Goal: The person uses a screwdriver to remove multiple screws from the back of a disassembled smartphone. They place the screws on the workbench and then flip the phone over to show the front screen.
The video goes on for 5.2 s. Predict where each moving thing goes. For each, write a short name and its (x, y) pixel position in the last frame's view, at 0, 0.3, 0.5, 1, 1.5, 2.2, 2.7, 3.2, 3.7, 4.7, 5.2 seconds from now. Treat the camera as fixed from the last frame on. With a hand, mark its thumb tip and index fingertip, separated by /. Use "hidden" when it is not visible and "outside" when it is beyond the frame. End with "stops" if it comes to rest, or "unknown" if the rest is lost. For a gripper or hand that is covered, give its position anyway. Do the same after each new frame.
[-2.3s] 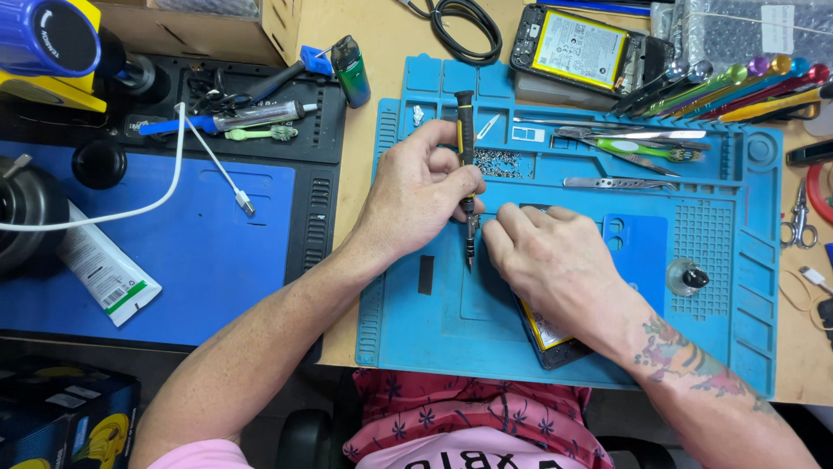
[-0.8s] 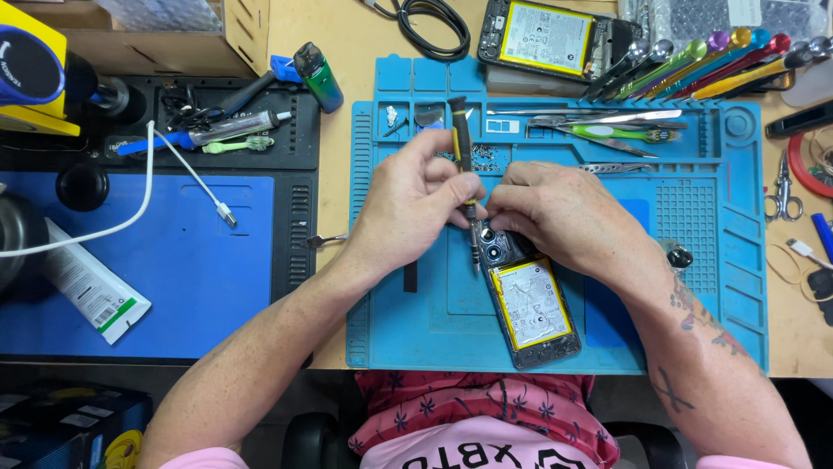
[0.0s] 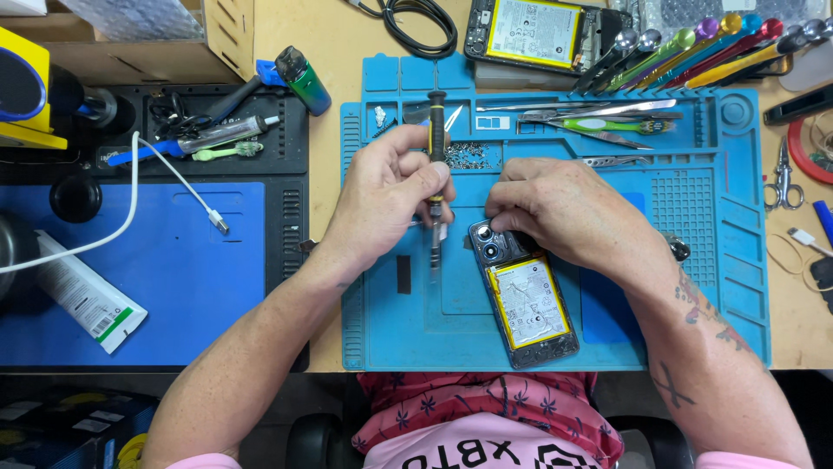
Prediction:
black and yellow screwdriver: (436, 185) (434, 201) (457, 192) (469, 178) (471, 177) (464, 172) (444, 198) (430, 189) (434, 187) (431, 177) (428, 159)
left hand: (441, 165)/(445, 139) (444, 179)/(463, 160) (473, 185)/(471, 161) (486, 170)/(467, 146) (487, 172)/(470, 147) (484, 166)/(467, 143) (463, 176)/(473, 162) (444, 166)/(448, 160) (449, 166)/(458, 155) (448, 156)/(444, 152) (441, 152)/(429, 140)
right hand: (491, 223)/(502, 221) (482, 225)/(496, 222) (496, 213)/(504, 218) (500, 212)/(504, 219) (501, 212)/(506, 217) (502, 212)/(508, 219) (494, 236)/(501, 237) (486, 232)/(497, 229) (540, 187)/(579, 206) (496, 240)/(489, 231) (522, 211)/(515, 198)

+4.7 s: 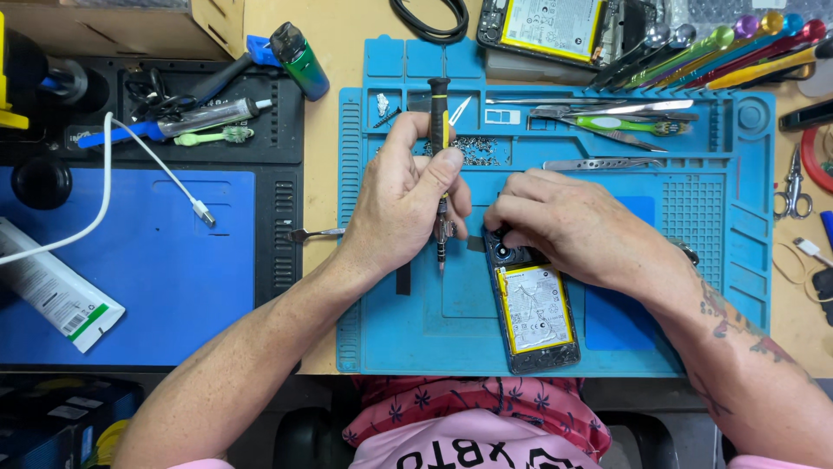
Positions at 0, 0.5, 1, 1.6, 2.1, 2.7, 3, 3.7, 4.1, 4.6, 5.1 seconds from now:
black and yellow screwdriver: (440, 172) (437, 153) (445, 158) (450, 168) (507, 235) (496, 233) (509, 263) (516, 224) (500, 214) (510, 232) (550, 239)
left hand: (460, 151)/(454, 146) (452, 146)/(439, 132) (462, 159)/(444, 142) (472, 174)/(454, 155) (511, 236)/(524, 218) (516, 247)/(511, 218) (495, 239)/(531, 248) (515, 236)/(545, 214) (529, 230)/(527, 214) (530, 228)/(535, 217) (548, 244)/(554, 221)
right hand: (502, 239)/(495, 230) (532, 210)/(525, 196) (523, 238)/(510, 215) (523, 239)/(515, 219) (521, 243)/(502, 221) (514, 243)/(508, 236) (515, 233)/(509, 233) (514, 238)/(500, 234) (546, 209)/(535, 197) (546, 209)/(538, 201) (590, 218)/(562, 165)

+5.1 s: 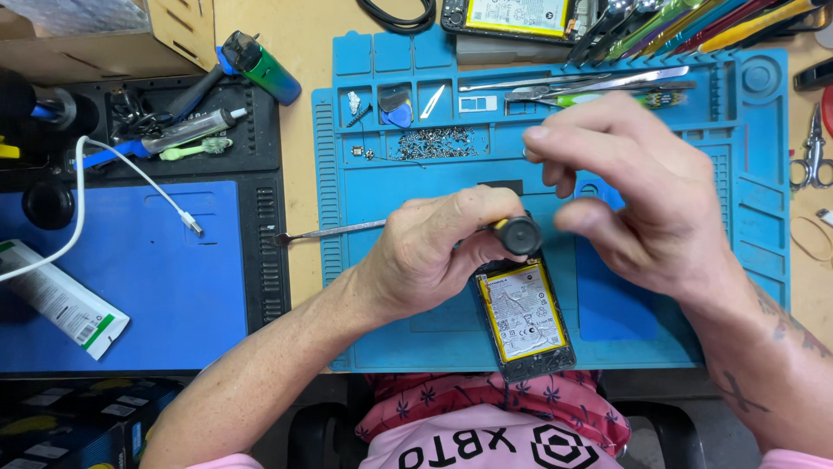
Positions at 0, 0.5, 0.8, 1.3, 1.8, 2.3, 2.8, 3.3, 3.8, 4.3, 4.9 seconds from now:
black and yellow screwdriver: (514, 233) (495, 245) (491, 248) (504, 243) (499, 242) (503, 235) (503, 246) (491, 218) (441, 152) (489, 206) (490, 264)
left hand: (511, 239)/(517, 215) (513, 241)/(507, 238) (486, 209)/(505, 224) (519, 246)/(503, 215) (513, 236)/(492, 232) (509, 228)/(502, 235) (521, 250)/(496, 220) (510, 237)/(515, 221) (468, 171)/(453, 146) (507, 223)/(492, 182) (503, 251)/(487, 248)
right hand: (547, 211)/(521, 156) (494, 228)/(476, 224) (558, 243)/(475, 235) (525, 255)/(484, 239) (531, 284)/(481, 231) (561, 204)/(502, 230) (509, 283)/(481, 244) (557, 194)/(518, 171) (531, 209)/(515, 193) (530, 215)/(518, 169) (528, 323)/(464, 290)

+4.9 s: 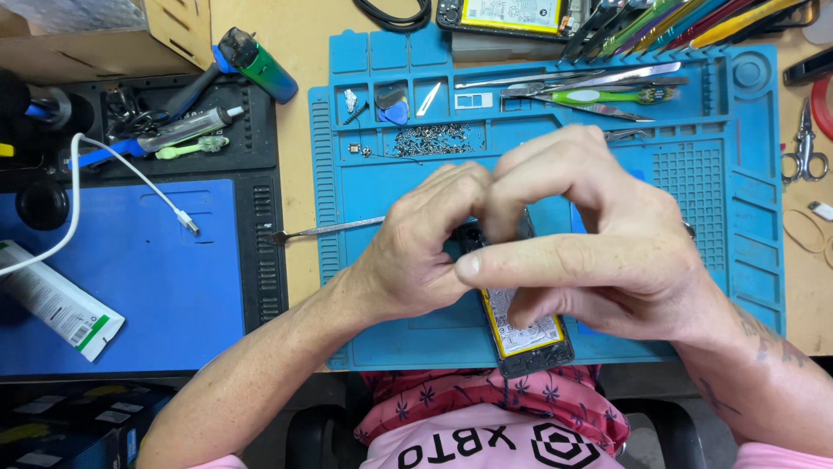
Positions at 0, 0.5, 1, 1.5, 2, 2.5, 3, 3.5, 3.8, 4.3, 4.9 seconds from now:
black and yellow screwdriver: (487, 254) (494, 245) (497, 247) (498, 254) (476, 218) (464, 191) (489, 210) (525, 234) (528, 237) (502, 242) (508, 235)
left hand: (500, 241)/(484, 240) (503, 244)/(493, 248) (507, 236)/(521, 183) (524, 263)/(490, 239) (503, 240)/(508, 222) (494, 205)/(488, 190) (515, 223)/(510, 207) (518, 230)/(530, 209) (530, 240)/(531, 205) (498, 220)/(522, 226) (514, 223)/(512, 228)
right hand: (526, 309)/(462, 279) (566, 234)/(485, 243) (557, 243)/(485, 256) (511, 312)/(477, 272) (576, 176)/(532, 142) (540, 158)/(515, 157) (548, 173)/(531, 153) (587, 206)/(518, 233) (533, 288)/(516, 249) (559, 233)/(496, 254) (582, 233)/(513, 235)

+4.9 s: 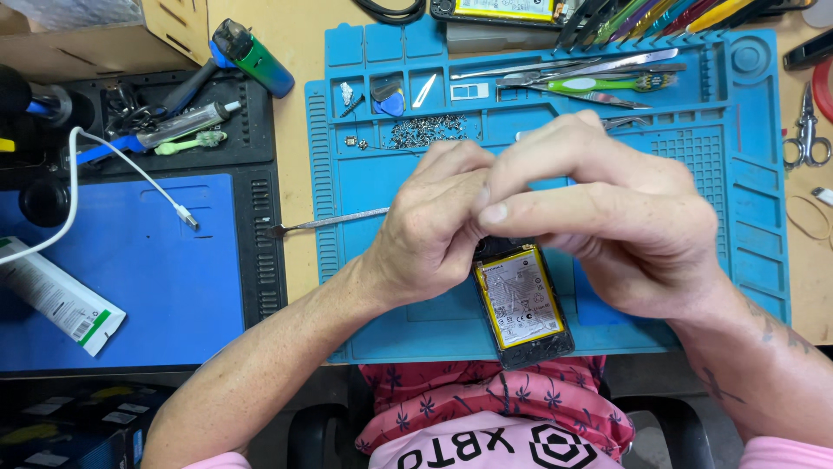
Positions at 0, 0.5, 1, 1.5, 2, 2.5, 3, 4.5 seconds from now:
black and yellow screwdriver: (500, 219) (509, 226) (468, 177) (462, 152) (538, 207) (516, 205) (523, 206) (536, 201)
left hand: (506, 208)/(505, 214) (534, 234)/(520, 204) (509, 209)/(505, 193) (485, 176)/(476, 151) (545, 206)/(547, 188) (537, 188)/(525, 198) (553, 199)/(526, 202) (563, 191)/(545, 206)
right hand: (572, 212)/(504, 218) (538, 248)/(497, 241) (571, 156)/(530, 103) (551, 122)/(542, 122) (618, 249)/(563, 147) (516, 234)/(495, 192) (547, 250)/(504, 200) (568, 262)/(513, 189)

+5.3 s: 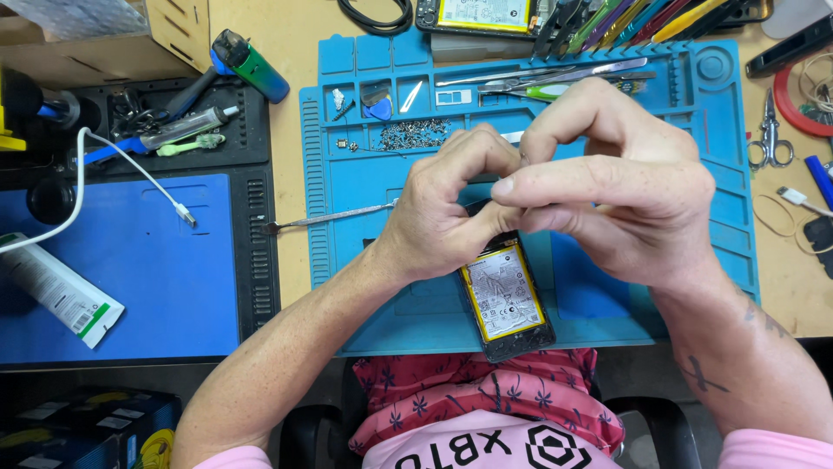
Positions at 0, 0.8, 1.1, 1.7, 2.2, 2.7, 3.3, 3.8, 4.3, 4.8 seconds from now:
black and yellow screwdriver: (508, 198) (509, 184) (512, 186) (522, 190) (518, 179) (462, 126) (434, 111) (448, 137) (450, 157) (451, 154)
left hand: (532, 190)/(507, 186) (521, 188)/(516, 187) (524, 191)/(517, 199) (526, 203)/(530, 196) (547, 228)/(526, 160) (488, 146)/(481, 133) (462, 119)/(446, 110) (469, 138)/(457, 134) (472, 155)/(458, 155) (473, 157)/(461, 156)
right hand: (522, 225)/(496, 186) (554, 179)/(508, 168) (557, 178)/(512, 175) (560, 184)/(509, 170) (542, 197)/(504, 182) (548, 143)/(543, 143) (534, 146)/(553, 150) (497, 194)/(521, 204) (502, 181)/(524, 199) (507, 193)/(522, 198)

